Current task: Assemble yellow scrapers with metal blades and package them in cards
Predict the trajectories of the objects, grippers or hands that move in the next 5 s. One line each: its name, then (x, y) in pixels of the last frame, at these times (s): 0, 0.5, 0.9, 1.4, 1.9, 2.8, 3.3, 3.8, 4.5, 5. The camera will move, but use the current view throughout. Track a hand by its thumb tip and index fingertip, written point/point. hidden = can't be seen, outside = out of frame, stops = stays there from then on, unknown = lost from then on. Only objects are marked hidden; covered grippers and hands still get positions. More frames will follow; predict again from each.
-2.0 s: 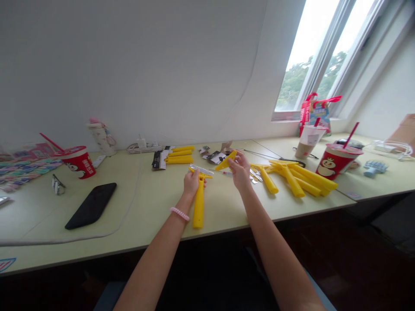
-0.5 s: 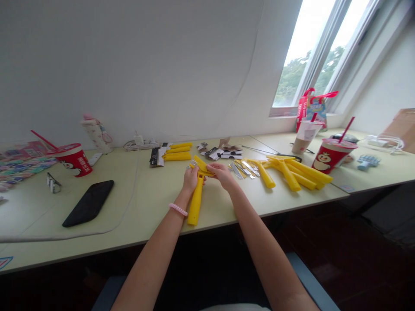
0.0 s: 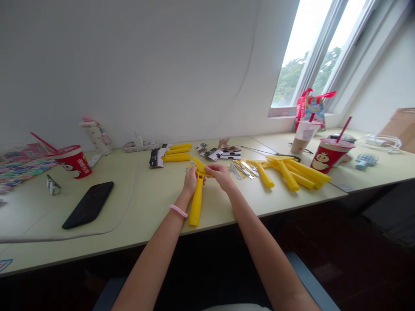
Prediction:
left hand: (197, 167)/(203, 172) (190, 167)/(193, 170) (189, 168)/(193, 170) (190, 169)/(193, 170) (190, 169)/(194, 170) (192, 168)/(195, 168) (204, 167)/(205, 171) (205, 170)/(204, 172) stops

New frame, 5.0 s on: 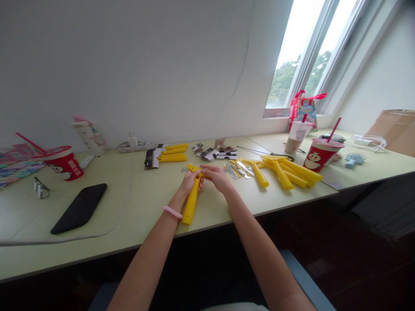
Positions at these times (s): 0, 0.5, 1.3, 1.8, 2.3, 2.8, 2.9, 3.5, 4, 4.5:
yellow scraper handle: (192, 197) (189, 188) (187, 189) (188, 192) (190, 194) (189, 195) (189, 195) (186, 189) (188, 191) (188, 193)
yellow scraper clamp plate: (195, 169) (182, 166) (178, 168) (187, 169) (188, 170) (188, 169) (187, 169) (175, 170) (179, 170) (189, 171)
left hand: (201, 171)/(200, 172) (186, 166)/(186, 168) (181, 167)/(182, 169) (189, 169)/(190, 171) (195, 170)/(195, 171) (194, 170)/(194, 172) (193, 170)/(194, 172) (178, 169)/(178, 170) (182, 169)/(181, 171) (190, 170)/(191, 172)

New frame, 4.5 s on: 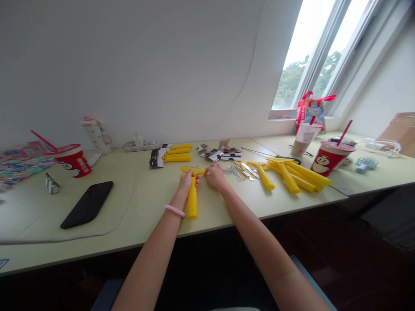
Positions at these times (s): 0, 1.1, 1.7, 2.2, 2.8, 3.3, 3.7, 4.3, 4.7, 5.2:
yellow scraper handle: (193, 194) (196, 202) (197, 202) (206, 185) (208, 183) (201, 177) (185, 174) (186, 179) (189, 183) (189, 184)
yellow scraper clamp plate: (193, 171) (207, 178) (208, 177) (210, 179) (210, 178) (204, 172) hidden hidden hidden hidden
metal scraper blade: hidden hidden hidden hidden hidden hidden hidden (193, 154) (200, 159) (200, 160)
left hand: (195, 170)/(196, 172) (210, 177)/(210, 179) (210, 177)/(204, 174) (209, 194)/(215, 182) (205, 191)/(214, 183) (200, 185)/(209, 174) (189, 162)/(184, 153) (193, 168)/(191, 157) (197, 172)/(195, 161) (199, 175)/(198, 164)
right hand: (208, 173)/(206, 174) (205, 172)/(203, 170) (207, 172)/(210, 175) (207, 173)/(212, 175) (208, 173)/(213, 175) (208, 165)/(207, 169) (209, 170)/(206, 168) (207, 170)/(207, 171) (211, 165)/(211, 167) (208, 169)/(209, 170)

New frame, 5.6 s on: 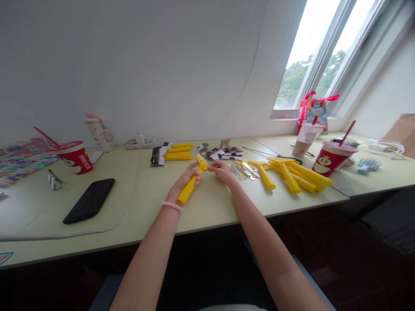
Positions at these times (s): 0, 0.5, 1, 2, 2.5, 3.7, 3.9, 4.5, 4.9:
small thin screwdriver: hidden (225, 169) (225, 162) (217, 164) stops
right hand: (208, 167)/(210, 168) (225, 168)/(225, 168) (228, 157)/(228, 158) (223, 160)/(223, 162) (225, 157)/(220, 159) (225, 158)/(219, 162) (225, 159)/(221, 160) stops

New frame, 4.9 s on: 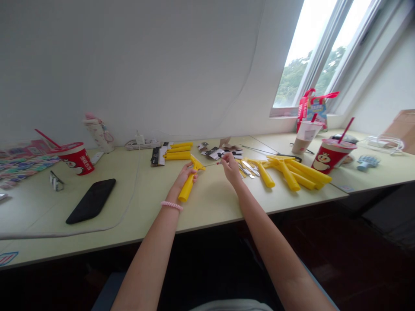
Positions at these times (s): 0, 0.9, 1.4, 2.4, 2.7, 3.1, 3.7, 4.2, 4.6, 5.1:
left hand: (196, 171)/(194, 162) (197, 170)/(194, 161) (197, 172)/(195, 162) (194, 169)/(190, 159) (195, 169)/(191, 159) (196, 170)/(193, 160) (199, 173)/(197, 162) (198, 171)/(195, 160) (191, 167)/(187, 158) (190, 166)/(186, 158)
right hand: (223, 160)/(223, 160) (220, 161)/(221, 163) (221, 160)/(219, 163) (224, 155)/(224, 160) (220, 158)/(222, 163) (219, 158)/(221, 163) (221, 157)/(227, 167) (224, 155)/(228, 167) (218, 159)/(218, 161) (205, 166)/(206, 166)

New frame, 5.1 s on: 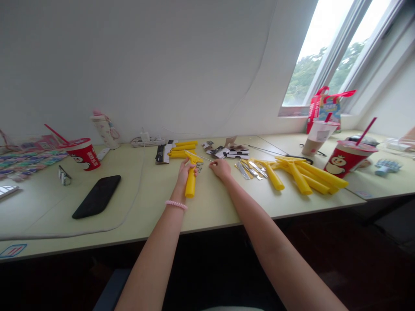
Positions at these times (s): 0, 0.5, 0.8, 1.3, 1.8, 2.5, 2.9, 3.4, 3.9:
yellow scraper handle: (191, 176) (196, 181) (199, 185) (199, 186) (199, 184) stops
left hand: (196, 166)/(192, 157) (205, 171)/(205, 159) (211, 175)/(212, 163) (212, 177)/(213, 164) (210, 175)/(210, 162) (204, 169)/(201, 159) (205, 171)/(202, 161) stops
right hand: (211, 166)/(211, 166) (218, 159)/(219, 161) (214, 161)/(215, 162) (214, 162)/(215, 162) (215, 159)/(218, 160) unknown

